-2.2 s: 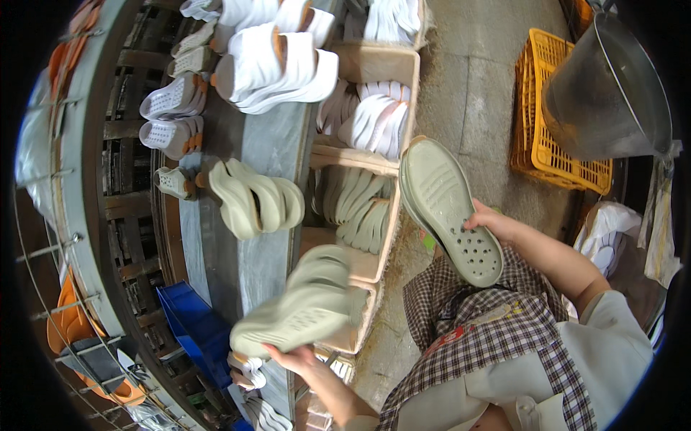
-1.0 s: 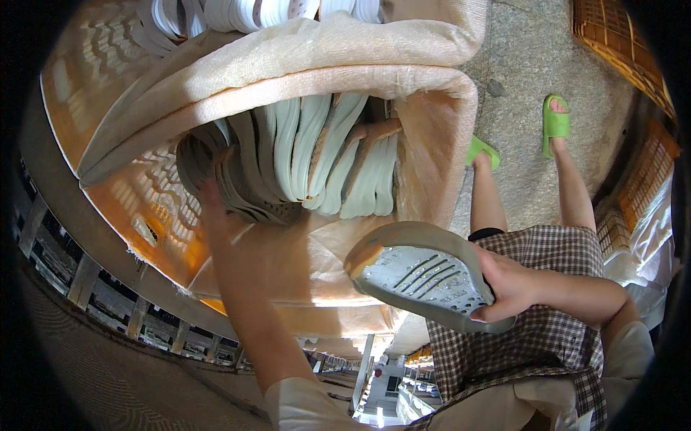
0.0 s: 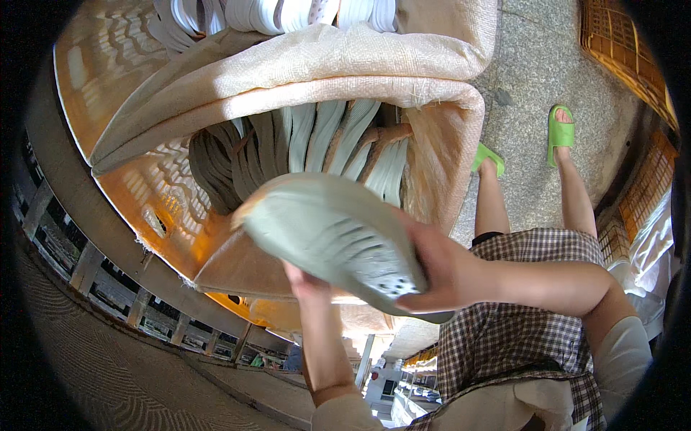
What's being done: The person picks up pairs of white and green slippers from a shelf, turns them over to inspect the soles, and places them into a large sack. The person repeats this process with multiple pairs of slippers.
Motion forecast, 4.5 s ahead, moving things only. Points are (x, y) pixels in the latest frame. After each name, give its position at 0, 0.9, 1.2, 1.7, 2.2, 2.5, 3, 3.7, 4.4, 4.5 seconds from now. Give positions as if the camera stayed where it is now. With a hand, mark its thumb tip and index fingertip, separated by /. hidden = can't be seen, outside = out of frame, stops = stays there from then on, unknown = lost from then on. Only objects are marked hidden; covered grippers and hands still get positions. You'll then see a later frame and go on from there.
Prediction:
green shoe sole: (335, 242) (204, 172) (194, 187) hidden hidden hidden hidden hidden hidden hidden
pair of green soles with tan treads: hidden hidden hidden hidden (79, 298) (90, 350) hidden hidden hidden hidden
left hand: (267, 258)/(274, 223) (224, 197)/(216, 201) (295, 229)/(263, 231) unknown
right hand: (399, 300)/(386, 208) (417, 208)/(414, 195) (439, 258)/(427, 231) (521, 353)/(521, 334) (562, 313)/(568, 294) (523, 357)/(527, 337) unknown

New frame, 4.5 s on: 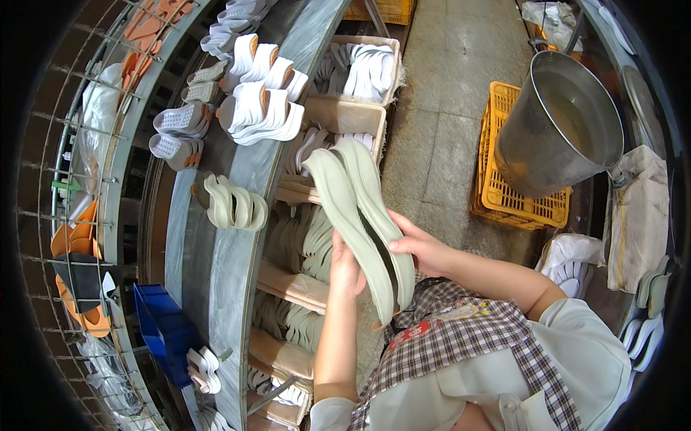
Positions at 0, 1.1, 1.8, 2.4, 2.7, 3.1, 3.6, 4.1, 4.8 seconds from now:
pair of green soles with tan treads: (365, 228) (349, 220) (353, 204) (352, 199) (328, 209) (302, 214) (182, 234) (195, 211) (383, 285)
stack of four green soles: (233, 204) (233, 204) (233, 204) (233, 204) (233, 204) (233, 204) (233, 204) (248, 215) (409, 271)
left hand: (355, 234)/(351, 218) (347, 218)/(348, 210) (307, 240)/(331, 212) (321, 221)/(339, 196) (340, 236)/(362, 212) (310, 233)/(336, 209) (167, 225)/(182, 209) (191, 203)/(198, 190) (337, 298)/(344, 258)
right hand: (392, 247)/(378, 214) (384, 254)/(373, 212) (451, 188)/(413, 184) (436, 210)/(402, 184) (364, 300)/(343, 261) (359, 297)/(339, 254) (291, 205)/(292, 196) (258, 193)/(257, 209) (411, 258)/(402, 273)

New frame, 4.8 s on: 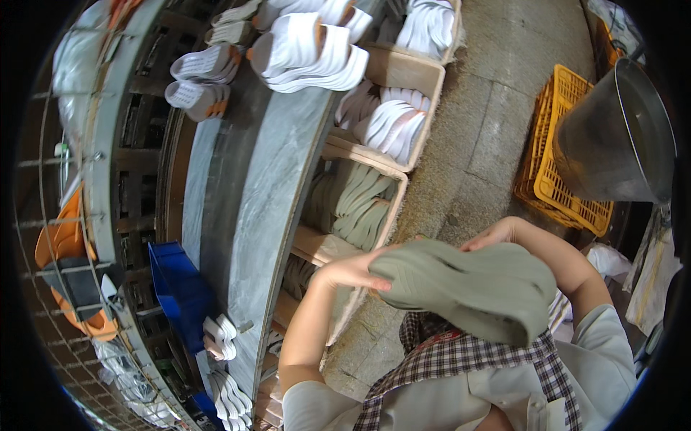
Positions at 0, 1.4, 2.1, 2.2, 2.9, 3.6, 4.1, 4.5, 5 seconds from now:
pair of green soles with tan treads: (464, 302) (269, 170) (297, 161) (299, 161) (306, 153) hidden hidden hidden hidden
stack of four green soles: (475, 272) (281, 180) (312, 172) (317, 171) (318, 162) hidden hidden hidden hidden
stack of three white and orange soles: (205, 65) (205, 65) (205, 65) (205, 65) (205, 65) (205, 65) (215, 73) (223, 80) (282, 164)
left hand: (389, 291)/(395, 238) (273, 202)/(257, 202) (303, 191)/(290, 176) (312, 180)/(300, 167) (387, 244)/(388, 224) (251, 95)/(231, 93) (231, 66)/(238, 68) (214, 98)/(220, 95) (347, 240)/(317, 225)
right hand: (471, 250)/(454, 260) (382, 211)/(383, 204) (388, 209)/(389, 204) (388, 208)/(390, 204) (427, 246)/(429, 243) (508, 194)/(507, 193) (473, 151)/(474, 150) (475, 142)/(473, 138) (386, 163)/(383, 167)

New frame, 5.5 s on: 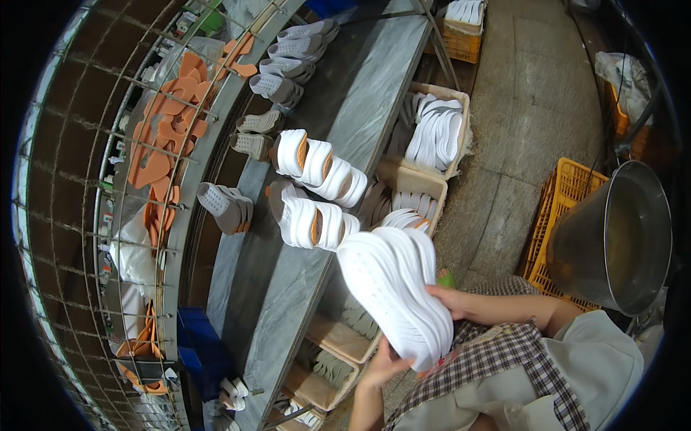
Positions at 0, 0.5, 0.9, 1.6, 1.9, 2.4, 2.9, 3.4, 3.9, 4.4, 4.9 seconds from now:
stack of three white and orange soles: (396, 296) (455, 255) (471, 252) (468, 249) (473, 246) (463, 224) (479, 258) (470, 250) (479, 247) (477, 238) (472, 248)
left hand: (416, 357)/(396, 324) (434, 225)/(435, 223) (461, 231)/(465, 228) (446, 221)/(452, 215) (446, 229)/(449, 209) (425, 211)/(436, 201) (439, 237)/(455, 224) (435, 231)/(456, 216) (425, 228)/(452, 213) (400, 234)/(443, 209) (456, 233)/(441, 205)
right hand: (421, 288)/(404, 294) (480, 235)/(450, 248) (497, 233)/(465, 251) (493, 230)/(464, 247) (488, 253)/(484, 226) (489, 274)/(495, 207) (506, 245)/(499, 204) (516, 274)/(509, 210) (525, 258)/(499, 223) (531, 247)/(498, 233) (500, 252)/(473, 222)

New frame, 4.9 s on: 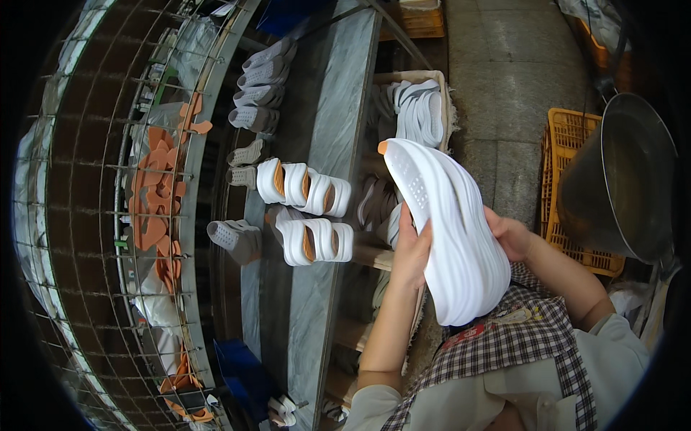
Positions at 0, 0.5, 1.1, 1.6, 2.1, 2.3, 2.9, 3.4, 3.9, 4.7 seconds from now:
stack of three white and orange soles: (451, 232) (440, 219) (432, 214) (484, 241) (506, 295) (498, 294) (375, 200) (385, 200) (383, 201) hidden
pair of white and orange soles: (282, 182) (283, 177) (269, 180) (457, 261) (494, 319) (482, 317) (354, 197) (366, 193) (365, 193) hidden
left hand: (440, 218)/(424, 193) (309, 190)/(259, 169) (306, 227)/(231, 216) (483, 338)/(469, 299) (444, 303)/(453, 289) (436, 316)/(442, 302) (362, 222)/(348, 214) (369, 202)/(357, 200) (368, 202)/(358, 202) (314, 294)/(286, 291)
right hand: (489, 227)/(461, 201) (476, 207)/(447, 192) (452, 199)/(433, 196) (483, 212)/(471, 227) (491, 277)/(496, 298) (494, 271)/(504, 290) (425, 214)/(424, 207) (422, 219)/(422, 216) (420, 225)/(421, 220) (483, 294)/(484, 292)

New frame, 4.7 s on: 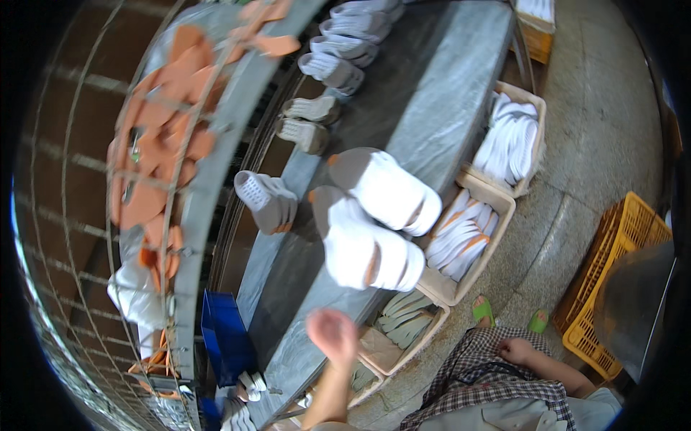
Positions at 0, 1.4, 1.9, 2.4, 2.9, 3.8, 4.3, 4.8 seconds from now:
stack of three white and orange soles: (266, 201) (387, 367) (487, 335) (517, 333) (525, 328) (533, 297) (537, 298) (549, 293)
left hand: (349, 320)/(316, 311) (419, 420)/(412, 394) (468, 330)/(471, 313) (494, 315)/(502, 311) (502, 337)/(505, 296) (501, 310)/(514, 280) (504, 316)/(515, 284) (511, 307)/(514, 275)
right hand: (502, 354)/(503, 351) (416, 350)/(401, 348) (521, 320)/(494, 321) (552, 317)/(524, 320) (557, 334)/(542, 301) (582, 353)/(584, 296) (568, 366)/(580, 295) (576, 363)/(578, 287)

